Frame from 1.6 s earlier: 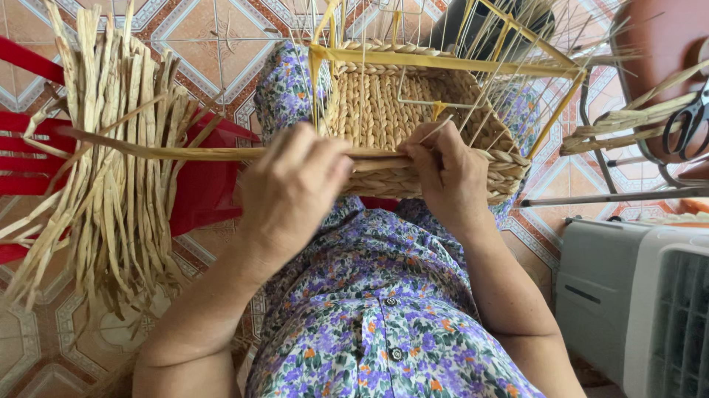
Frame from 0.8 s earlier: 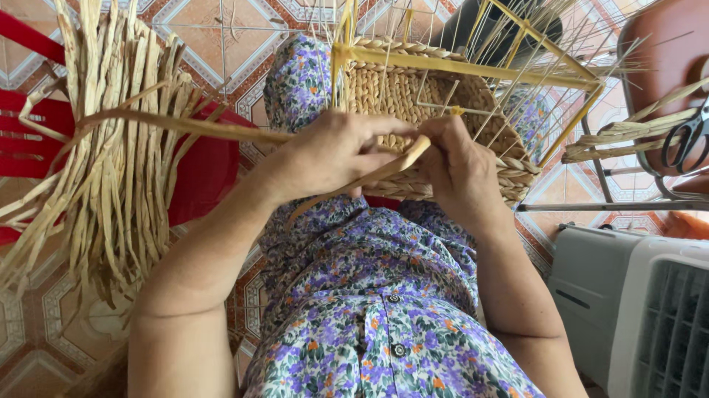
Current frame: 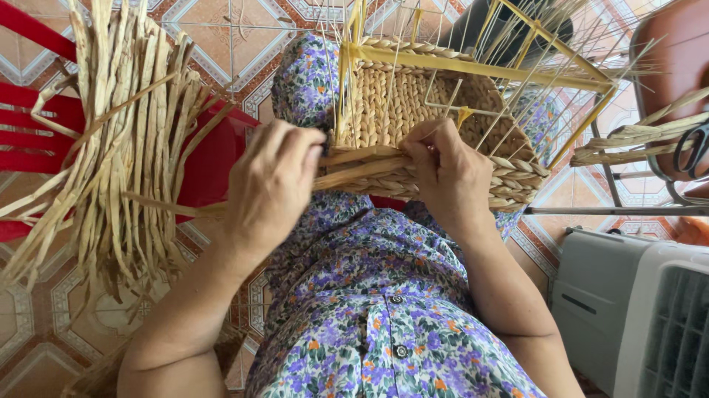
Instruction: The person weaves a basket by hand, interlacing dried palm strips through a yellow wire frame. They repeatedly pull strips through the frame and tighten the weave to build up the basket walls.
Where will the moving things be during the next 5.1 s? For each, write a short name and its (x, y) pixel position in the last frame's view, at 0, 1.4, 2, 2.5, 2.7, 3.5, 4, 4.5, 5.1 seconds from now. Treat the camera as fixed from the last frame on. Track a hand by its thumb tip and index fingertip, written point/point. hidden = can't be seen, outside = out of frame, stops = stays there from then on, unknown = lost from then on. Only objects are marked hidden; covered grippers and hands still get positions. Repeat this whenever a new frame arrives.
long dried palm strip: (244, 201) (209, 161) (200, 85) (179, 118) (201, 206) (244, 62) (279, 254) (178, 207) (178, 207)
shorter dried palm strip: (349, 156) (342, 182) (181, 144) (209, 190) (203, 140) (170, 167) (338, 44) (344, 65) (225, 100)
left hand: (328, 154)/(320, 134) (319, 165)/(313, 146) (341, 174)/(319, 147) (373, 151)/(373, 124) (333, 153)/(313, 134) (332, 164)/(302, 154) (325, 118)/(335, 110) (303, 100)/(307, 98) (219, 100)/(229, 103)
right hand: (411, 137)/(421, 136) (390, 134)/(394, 131) (371, 137)/(373, 129) (369, 135)/(373, 131) (368, 138)/(370, 133) (347, 132)/(351, 117) (361, 159)/(354, 117) (440, 140)/(433, 119) (418, 128)/(420, 114)

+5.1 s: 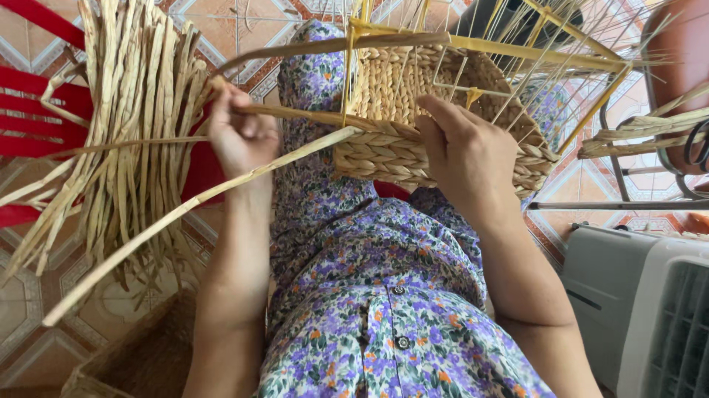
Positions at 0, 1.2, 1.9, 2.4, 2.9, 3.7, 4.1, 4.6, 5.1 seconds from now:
woven basket with yellow wire frame: (454, 113) (455, 106) (452, 110) (493, 92) (454, 66) (414, 103) (406, 105) (409, 103) (421, 105)
long dried palm strip: (194, 202) (194, 202) (203, 206) (266, 140) (436, 265) (479, 247) (458, 242) (464, 246) (465, 258)
shorter dried palm strip: (227, 94) (226, 96) (191, 142) (276, 145) (535, 55) (443, 132) (569, 101) (404, 128) (418, 152)
left hand: (221, 94)/(230, 96) (254, 115)/(279, 148) (327, 135)/(327, 130) (292, 57)/(313, 59) (289, 58)/(268, 25) (447, 154)/(454, 146) (534, 129)/(519, 137) (452, 140)/(452, 136) (275, 81)/(283, 69)
right hand: (423, 118)/(424, 104) (424, 79)/(449, 67) (364, 127)/(356, 109) (455, 96)/(461, 100) (624, 131)/(643, 133) (535, 139)/(541, 130) (548, 132)/(553, 127) (528, 128)/(536, 126) (534, 149)/(540, 150)

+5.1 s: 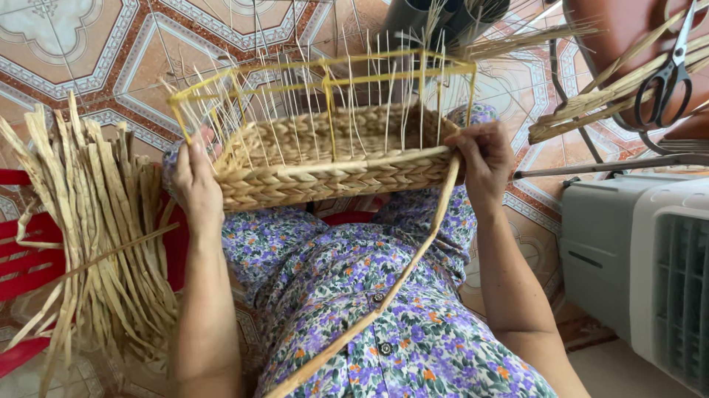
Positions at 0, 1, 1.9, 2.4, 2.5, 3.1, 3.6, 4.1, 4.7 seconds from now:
long dried palm strip: (404, 276) (292, 220) (261, 145) (279, 190) (273, 169) (268, 219) (278, 213) (286, 87) (301, 148)
shorter dried palm strip: (360, 166) hidden (361, 178) (311, 152) (318, 149) (367, 128) hidden hidden hidden
left hand: (193, 149)/(201, 132) (419, 140)/(421, 151) (399, 142)/(394, 128) (392, 146)/(395, 140) (404, 137)/(400, 125) (421, 155)/(425, 151) (388, 159)/(404, 138) (399, 146)/(392, 145) (370, 152)/(371, 145)
right hand: (463, 137)/(468, 137) (439, 152)/(436, 135) (436, 145)/(433, 133) (430, 141)/(425, 124) (421, 144)/(418, 132) (424, 142)/(422, 136) (431, 127)/(428, 116) (405, 135)/(408, 130) (401, 150)/(397, 142)

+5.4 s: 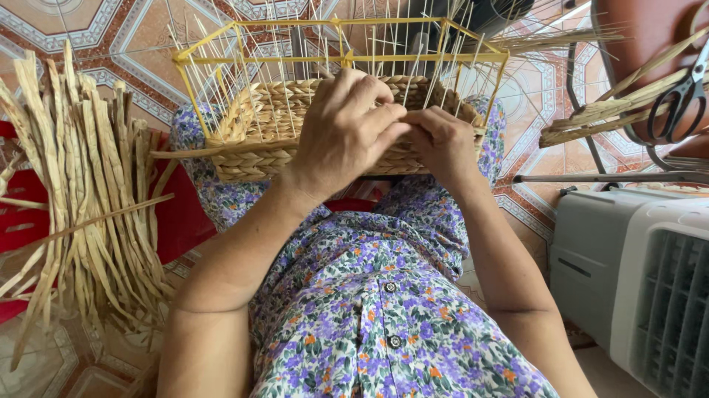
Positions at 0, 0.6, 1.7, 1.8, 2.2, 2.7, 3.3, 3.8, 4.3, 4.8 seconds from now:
woven basket with yellow wire frame: (346, 105) (344, 102) (331, 114) (333, 114) (336, 116) (332, 113) (335, 111) (348, 102) stops
long dried palm strip: (277, 146) (291, 203) (359, 178) (359, 178) (359, 178) (359, 178) (359, 178) (287, 195) (274, 202) (274, 202)
additional long dried palm strip: hidden hidden hidden hidden hidden (89, 177) (197, 181) (248, 159) (257, 160) (238, 159)
left hand: (403, 128)/(388, 120) (412, 144)/(413, 137) (106, 214)/(110, 208) (113, 215)/(111, 198) (28, 186)/(10, 188) (94, 172)/(90, 167) (323, 189)/(324, 177) (398, 139)/(402, 126) (403, 129)/(404, 123) (400, 135)/(397, 127)
right hand: (406, 125)/(404, 115) (409, 125)/(405, 115) (468, 144)/(467, 145) (460, 146)/(459, 147) (451, 148)/(448, 149) (457, 149)/(455, 149) (394, 193)/(400, 178) (420, 127)/(420, 111) (415, 128)/(421, 124) (414, 140)/(423, 142)

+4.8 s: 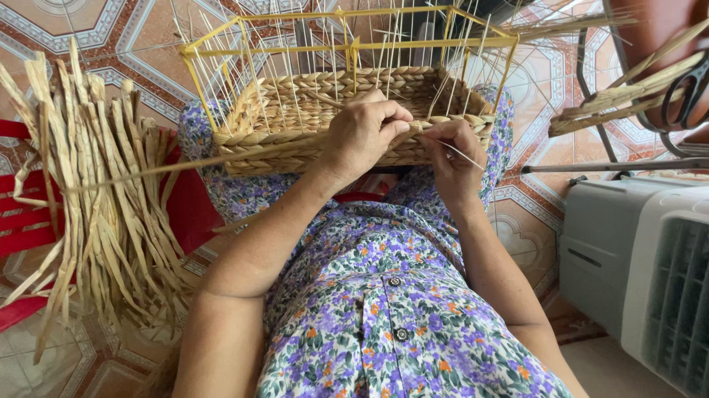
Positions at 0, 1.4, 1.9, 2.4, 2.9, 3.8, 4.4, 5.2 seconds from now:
long dried palm strip: (277, 203) (328, 44) (284, 130) (262, 147) (307, 49) (374, 95) (336, 37) (400, 12)
additional long dried palm strip: (244, 156) (264, 206) (267, 226) (177, 206) (240, 217) (216, 234) (167, 271) (238, 204)
left hand: (408, 128)/(404, 120) (387, 118)/(384, 115) (342, 124)/(338, 116) (353, 130)/(357, 115) (368, 117)/(369, 111) (366, 159)/(359, 117) (364, 166)/(356, 156) (341, 87)/(342, 72)
right hand: (422, 133)/(432, 135) (398, 111)/(403, 104) (389, 127)/(386, 116) (388, 124)/(386, 112) (380, 109)/(386, 96) (375, 100)/(380, 94) (364, 108)/(371, 95) (354, 109)/(357, 112)

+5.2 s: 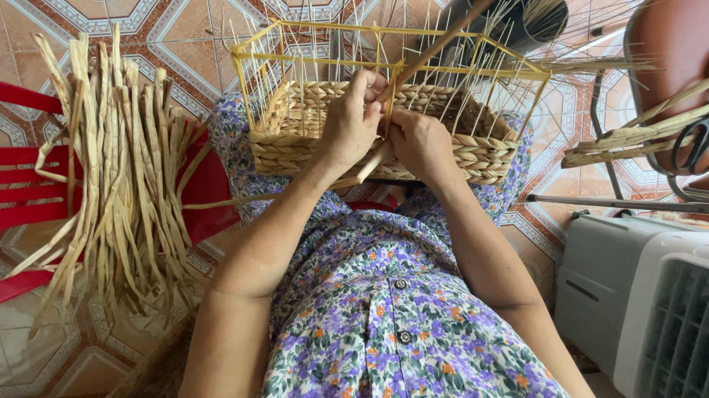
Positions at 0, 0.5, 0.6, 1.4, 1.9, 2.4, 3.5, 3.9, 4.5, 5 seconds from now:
woven basket with yellow wire frame: (385, 108) (384, 109) (383, 107) (402, 117) (403, 119) (407, 116) stops
long dried palm strip: (443, 39) (416, 85) (380, 95) (305, 142) (295, 153) (324, 145) (327, 154) (269, 125) (353, 101) (300, 128)
additional long dried palm strip: (266, 198) (273, 204) (273, 204) (273, 204) (273, 204) (220, 128) (244, 164) (230, 170) (244, 216) (246, 233)
left hand: (377, 100)/(380, 86) (364, 116)/(364, 107) (342, 113)/(350, 105) (299, 168)/(258, 128) (395, 183)/(371, 149) (375, 127)/(374, 115) (358, 160)/(350, 129) (341, 135)/(341, 119) (372, 137)/(369, 145) (344, 147)/(336, 128)
right hand: (386, 122)/(388, 125) (423, 129)/(416, 119) (483, 130)/(484, 116) (544, 134)/(531, 115) (539, 133)/(534, 119) (379, 143)/(382, 123) (393, 127)/(391, 123) (367, 139)/(369, 128) (383, 129)/(388, 119) (379, 143)/(376, 137)

